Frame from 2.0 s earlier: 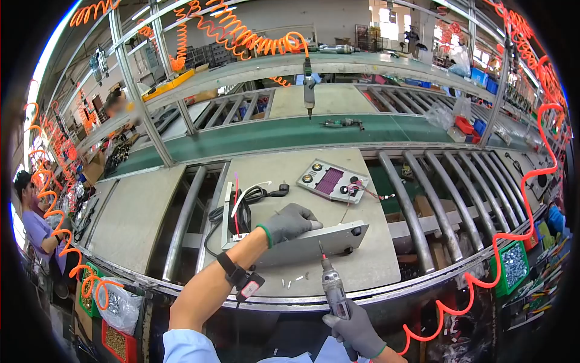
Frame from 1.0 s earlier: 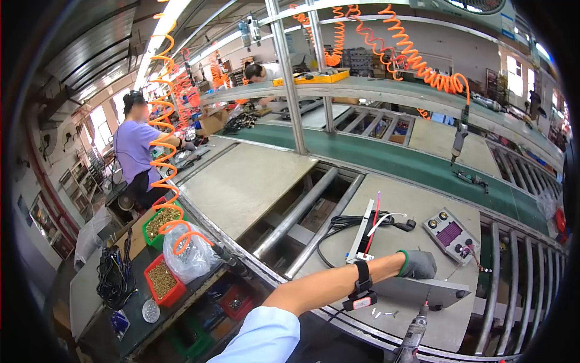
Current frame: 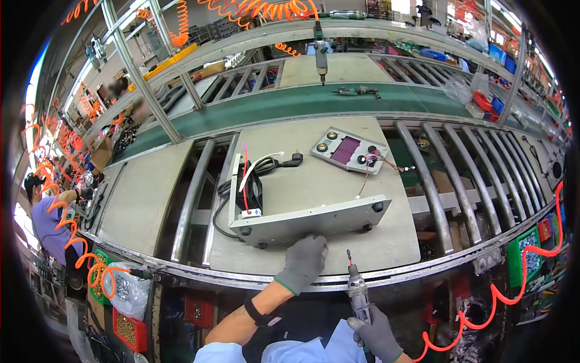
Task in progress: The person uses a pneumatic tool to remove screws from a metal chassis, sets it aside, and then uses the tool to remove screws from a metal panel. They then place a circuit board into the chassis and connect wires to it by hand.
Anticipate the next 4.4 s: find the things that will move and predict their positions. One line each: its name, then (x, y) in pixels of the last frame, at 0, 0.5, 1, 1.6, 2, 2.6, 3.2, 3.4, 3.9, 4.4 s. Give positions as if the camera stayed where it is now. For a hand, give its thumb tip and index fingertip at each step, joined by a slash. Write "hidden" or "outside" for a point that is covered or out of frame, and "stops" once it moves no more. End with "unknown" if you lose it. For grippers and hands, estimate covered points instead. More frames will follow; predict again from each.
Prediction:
silver pneumatic screwdriver: (359, 296) (337, 308) (328, 312) (331, 315) (344, 302) (353, 283) (350, 277) (350, 279) (348, 287) (342, 285)
gray metal chassis with power cord: (311, 222) (311, 222) (311, 222) (311, 222) (311, 222) (311, 222) (312, 227) (312, 232) stops
left hand: (325, 248)/(323, 245) (311, 255)/(314, 264) (298, 262)/(302, 269) (301, 268)/(304, 274) (313, 258)/(310, 255) (315, 202)/(317, 196) (331, 217)/(330, 218) (330, 222)/(332, 222) (327, 230)/(330, 232) (330, 227)/(332, 227)
right hand: (348, 322)/(357, 317) (329, 333)/(341, 325) (324, 338)/(334, 329) (325, 339)/(337, 330) (337, 323)/(345, 320) (344, 299)/(351, 301) (341, 296)/(348, 298) (342, 299)/(345, 297) (341, 305)/(343, 306) (336, 300)/(337, 303)

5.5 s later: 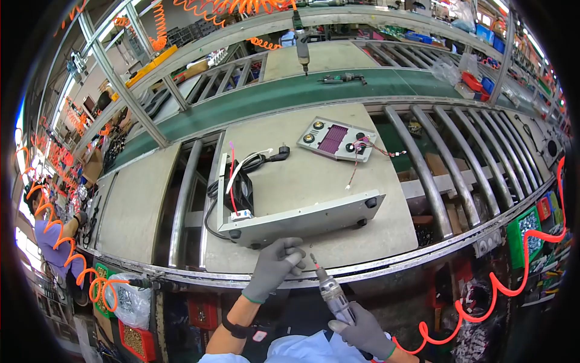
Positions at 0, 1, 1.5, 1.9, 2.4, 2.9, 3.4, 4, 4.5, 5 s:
silver pneumatic screwdriver: (335, 299) (320, 306) (316, 308) (326, 294) (295, 287) (281, 284) (283, 281) (331, 296) (340, 300) (327, 306)
gray metal chassis with power cord: (304, 221) (304, 221) (304, 221) (304, 221) (304, 221) (303, 220) (307, 218) (312, 212) stops
left hand: (299, 252)/(301, 251) (284, 260)/(290, 265) (280, 262)/(285, 270) (289, 261)/(288, 256) (243, 236)/(248, 231) (265, 212)/(265, 213) (269, 215)/(266, 216) (306, 242)/(305, 236) (315, 245)/(318, 238) (302, 253)/(303, 259)
right hand: (330, 324)/(341, 318) (319, 329)/(327, 324) (316, 334)/(323, 327) (319, 318)/(330, 315) (288, 312)/(298, 307) (273, 306)/(278, 307) (277, 304)/(278, 306) (321, 316)/(330, 316) (331, 322)/(340, 319) (322, 330)/(333, 324)

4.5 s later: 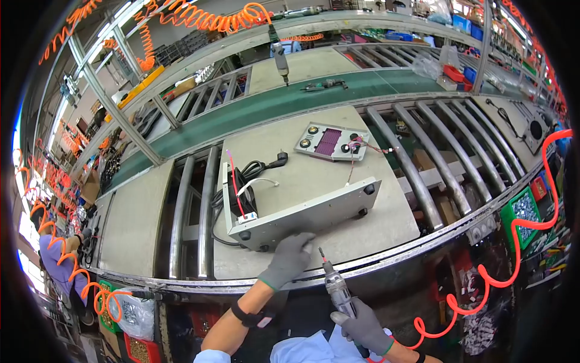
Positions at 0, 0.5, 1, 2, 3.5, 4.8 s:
silver pneumatic screwdriver: (339, 294) (327, 301) (329, 303) (313, 284) (302, 284) (392, 296)
gray metal chassis with power cord: (306, 216) (306, 216) (306, 216) (306, 216) (309, 218) (294, 227)
left hand: (311, 244)/(313, 238) (299, 252)/(301, 259) (301, 260)/(304, 266) (276, 196)/(274, 193) (285, 223)/(286, 222) (317, 164)/(320, 154)
right hand: (332, 315)/(341, 313) (324, 324)/(335, 319) (329, 325)/(336, 323) (307, 300)/(313, 300) (298, 298)/(302, 301) (386, 319)/(391, 311)

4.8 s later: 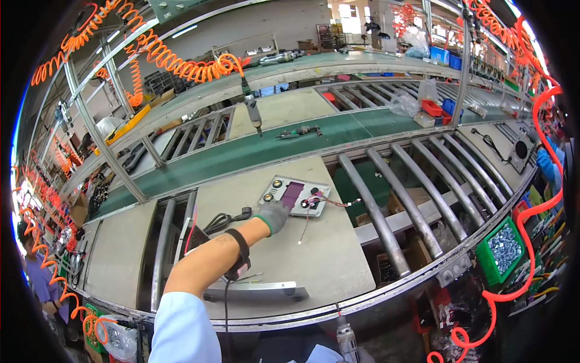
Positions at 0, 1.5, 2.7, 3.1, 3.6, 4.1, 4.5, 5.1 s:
silver pneumatic screwdriver: (347, 342) (330, 313) (364, 331) (374, 311) (376, 312) (376, 309) (377, 309) (381, 307)
control panel with purple vent and knobs: (294, 195) (311, 234) (291, 238) stops
left hand: (281, 218)/(284, 208) (313, 223)/(313, 229) (289, 310)/(285, 299) (322, 316)/(323, 305) (340, 313)/(341, 304) (337, 314)/(337, 304) (335, 309)/(334, 304) (339, 311)/(340, 302)
right hand: (340, 362)/(347, 355) (320, 333)/(327, 331) (371, 349)/(377, 330) (396, 325)/(395, 306) (399, 323)/(398, 305) (400, 321)/(399, 303) (401, 322)/(400, 302) (403, 320)/(404, 301)

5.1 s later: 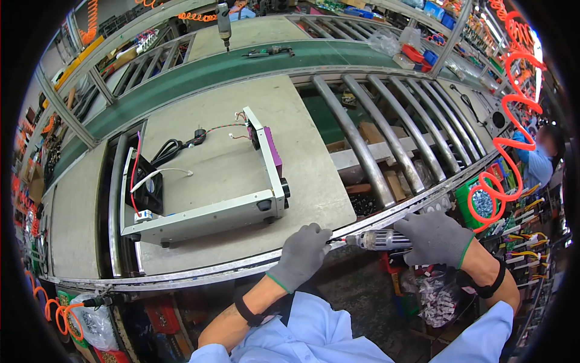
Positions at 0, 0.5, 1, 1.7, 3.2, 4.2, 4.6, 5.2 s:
silver pneumatic screwdriver: (382, 240) (382, 241) (381, 240) (379, 240) (309, 279) (292, 292) (305, 276) (301, 271)
left hand: (329, 247)/(329, 236) (319, 235)/(316, 234) (322, 242)/(322, 232) (304, 232)/(308, 233) (276, 225)/(288, 227) (261, 228)/(276, 235) (237, 205)/(233, 200) (255, 216)/(250, 209)
right hand: (409, 255)/(408, 233) (410, 256)/(408, 234) (410, 255)/(410, 233) (407, 255)/(402, 233) (307, 309)/(312, 299) (289, 319)/(293, 310) (297, 302)/(304, 294) (293, 296)/(301, 285)

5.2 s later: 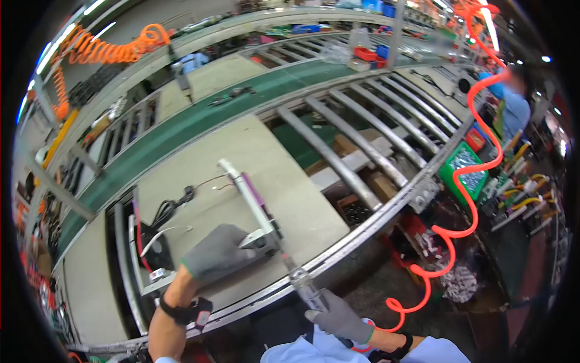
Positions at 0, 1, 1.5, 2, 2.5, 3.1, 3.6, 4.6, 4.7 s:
silver pneumatic screwdriver: (308, 290) (305, 287) (313, 296) (332, 304) (323, 309) (318, 306) (309, 285) (303, 287) (306, 289)
left hand: (252, 253)/(248, 248) (255, 252)/(248, 250) (223, 222)/(228, 212) (271, 262)/(279, 261) (281, 261)/(284, 266) (275, 260)/(286, 263) (240, 228)/(234, 238) (257, 243)/(241, 244) (259, 244)/(242, 245)
right hand: (307, 313)/(312, 302) (305, 311)/(312, 300) (315, 323)/(317, 306) (336, 333)/(339, 320) (329, 333)/(333, 315) (329, 333)/(324, 322) (312, 314)/(317, 303) (309, 319)/(308, 304) (309, 319)/(309, 306)

